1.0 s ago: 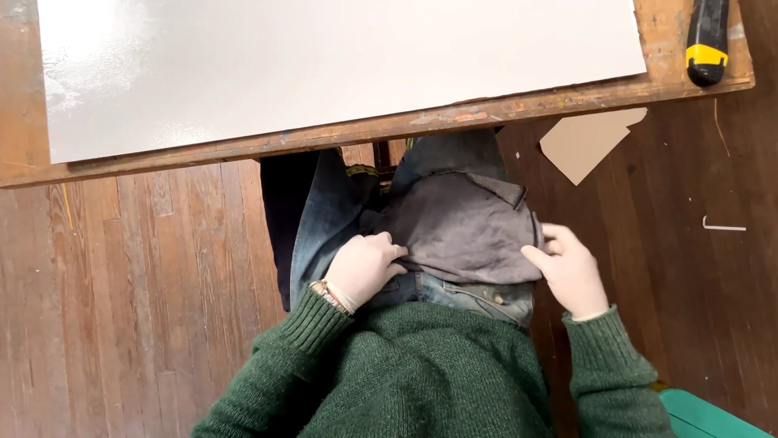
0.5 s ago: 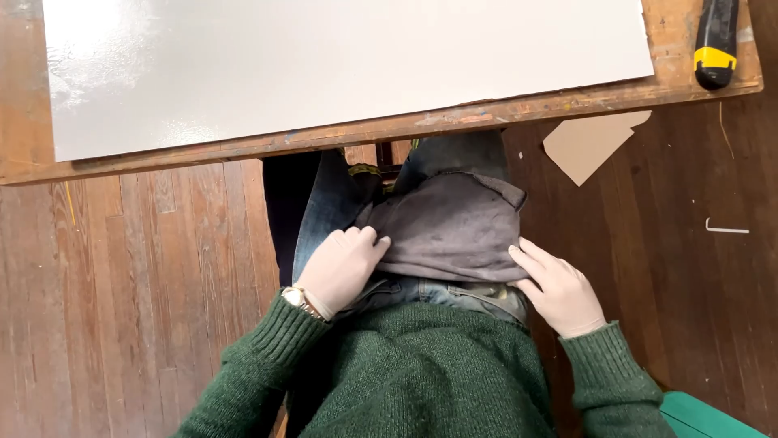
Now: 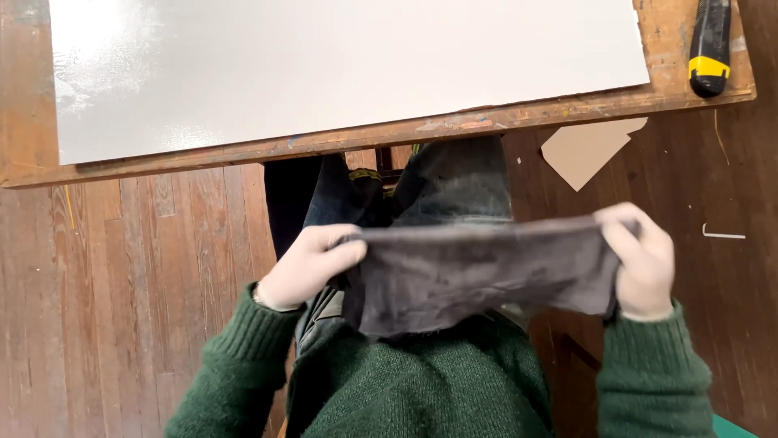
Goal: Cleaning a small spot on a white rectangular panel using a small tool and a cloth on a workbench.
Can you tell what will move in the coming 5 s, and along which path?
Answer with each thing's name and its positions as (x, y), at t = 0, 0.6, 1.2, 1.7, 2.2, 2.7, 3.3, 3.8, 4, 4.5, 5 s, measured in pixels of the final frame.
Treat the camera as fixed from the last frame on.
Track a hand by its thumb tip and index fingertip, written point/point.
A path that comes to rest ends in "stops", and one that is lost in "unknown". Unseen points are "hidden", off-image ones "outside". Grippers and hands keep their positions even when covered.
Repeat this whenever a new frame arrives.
gray cloth: (477, 274) (439, 260) (451, 224) (485, 226) (481, 240) (516, 260) (501, 264) (463, 245) (461, 256) (469, 250) (738, 46)
left hand: (360, 254)/(367, 260) (408, 258)/(434, 237) (392, 229)/(404, 192) (424, 269)/(436, 217) (414, 249)/(432, 228) (421, 264)/(431, 213) (460, 293)/(475, 280) (419, 229)/(450, 219) (438, 247)/(452, 221) (454, 263)/(445, 217) (407, 250)/(409, 218)
right hand: (606, 237)/(601, 236) (522, 263)/(498, 215) (504, 246)/(499, 226) (515, 277)/(514, 203) (523, 254)/(526, 232) (545, 228)/(519, 230) (513, 213)/(509, 208) (459, 303)/(450, 273) (468, 291)/(495, 241) (461, 266)/(467, 241) (740, 34)/(751, 7)

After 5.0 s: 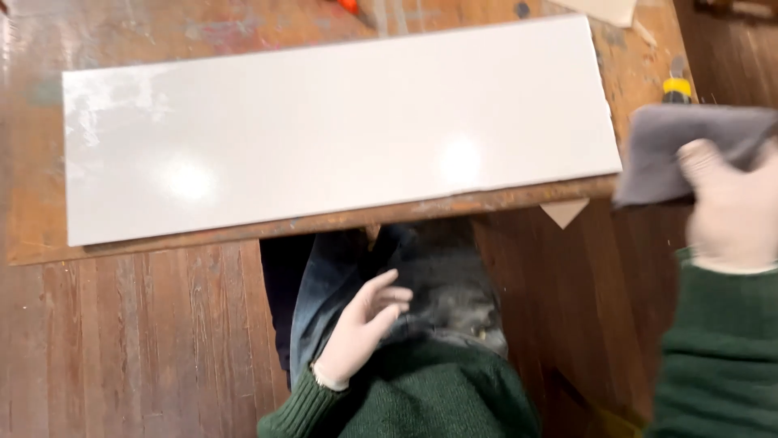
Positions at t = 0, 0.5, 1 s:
gray cloth: (681, 148) outside outside
left hand: (394, 309)/(395, 274) (388, 283)/(386, 260) (378, 288)/(372, 267)
right hand: (682, 140)/(690, 117) outside outside

